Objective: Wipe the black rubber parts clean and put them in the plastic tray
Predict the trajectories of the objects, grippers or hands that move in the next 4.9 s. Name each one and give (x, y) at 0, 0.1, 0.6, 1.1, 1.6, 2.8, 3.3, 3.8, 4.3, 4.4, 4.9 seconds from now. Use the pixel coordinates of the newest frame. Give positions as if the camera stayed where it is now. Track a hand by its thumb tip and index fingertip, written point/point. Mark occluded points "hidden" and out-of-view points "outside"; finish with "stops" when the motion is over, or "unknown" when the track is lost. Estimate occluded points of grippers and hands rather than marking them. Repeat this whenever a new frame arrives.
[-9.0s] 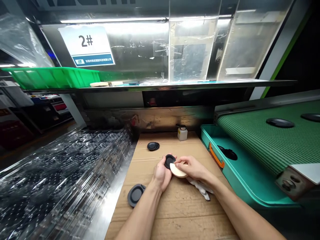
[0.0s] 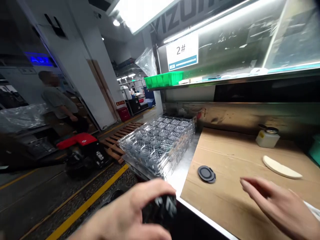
cream half-round sponge: (282, 169) (282, 169) (282, 169) (282, 169) (282, 169) (282, 169) (281, 157) (272, 155) (262, 153) (249, 157) (241, 161)
round black rubber part: (160, 210) (158, 159) (159, 113) (160, 112) (167, 113) hidden hidden hidden hidden hidden hidden
round black rubber part: (160, 213) (158, 161) (159, 113) (160, 112) (167, 113) (194, 118) hidden hidden hidden hidden hidden
round black rubber part: hidden hidden hidden hidden hidden outside outside outside (238, 154) (232, 153) (238, 157)
left hand: (169, 234)/(180, 192) (165, 173)/(169, 149) (163, 115)/(158, 113) (163, 116)/(158, 112) (172, 116)/(166, 112) (202, 121)/(196, 118) outside unknown

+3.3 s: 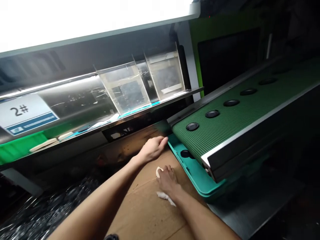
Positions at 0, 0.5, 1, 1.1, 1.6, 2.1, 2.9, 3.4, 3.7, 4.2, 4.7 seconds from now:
cream half-round sponge: (159, 172) (150, 179) (139, 189) (133, 200) (136, 204) (133, 204) (142, 186) (139, 200) (140, 196) (144, 193) (143, 208)
round black rubber part: (193, 126) (185, 132) (135, 195) (131, 199) (140, 196) (141, 195) (141, 194) (140, 195) (140, 193) (141, 195) (143, 197)
left hand: (168, 143)/(166, 148) (187, 132)/(185, 129) (134, 193)/(136, 189) (131, 192)/(135, 190) (132, 193)/(139, 188) (132, 193)/(136, 189) (131, 194)/(135, 190) (132, 193)/(139, 188) (133, 192)/(140, 186) (130, 193)/(135, 188) (134, 193)/(141, 188)

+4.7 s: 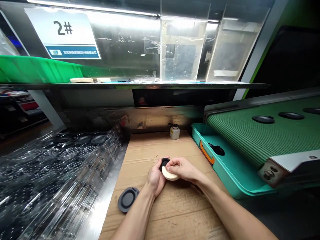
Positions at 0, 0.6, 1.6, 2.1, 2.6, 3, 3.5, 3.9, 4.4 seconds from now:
cream half-round sponge: (170, 174) (174, 167) (171, 156) (173, 153) (174, 150) (173, 161) (173, 164) (165, 170) (181, 157)
round black rubber part: (165, 165) (169, 166) (168, 163) (174, 166) (173, 165) (169, 164) (168, 164) (168, 162) (170, 167)
right hand: (169, 168)/(168, 169) (172, 164)/(171, 166) (169, 159)/(173, 152) (172, 155)/(174, 153) (175, 153)/(175, 149) (174, 156)/(173, 155) (173, 160)/(172, 161) (169, 164)/(166, 161) (183, 152)/(183, 151)

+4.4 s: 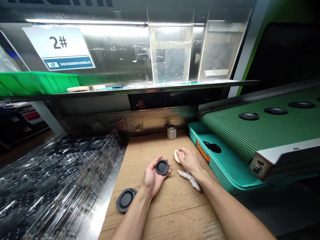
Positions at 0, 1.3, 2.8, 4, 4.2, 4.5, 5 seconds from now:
cream half-round sponge: (178, 157) (178, 158) hidden (164, 159) (159, 162) (161, 157) (161, 162)
round black rubber part: (162, 167) (168, 175) (148, 151) stops
round black rubber part: (249, 116) (249, 116) (259, 106) (157, 163) (154, 164) (158, 163) (156, 165)
left hand: (159, 160)/(162, 157) (175, 180)/(170, 164) (245, 111)/(235, 110) (155, 157)/(162, 153) (156, 157)/(163, 153) stops

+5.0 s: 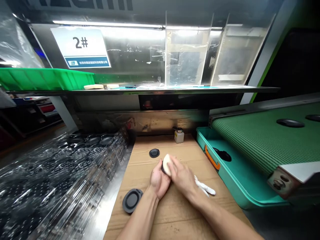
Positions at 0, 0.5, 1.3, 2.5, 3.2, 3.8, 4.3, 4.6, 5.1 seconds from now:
cream half-round sponge: (167, 165) (175, 157) (176, 173) (170, 162) (172, 159) (172, 171) (172, 160) (168, 162) (168, 160)
right hand: (171, 161)/(172, 153) (178, 154)/(177, 152) (173, 170)/(171, 169) (171, 164)/(170, 160) (173, 160)/(173, 158) (172, 165)/(170, 165) (173, 162)/(172, 160) (171, 162)/(171, 161) (169, 162)/(171, 159)

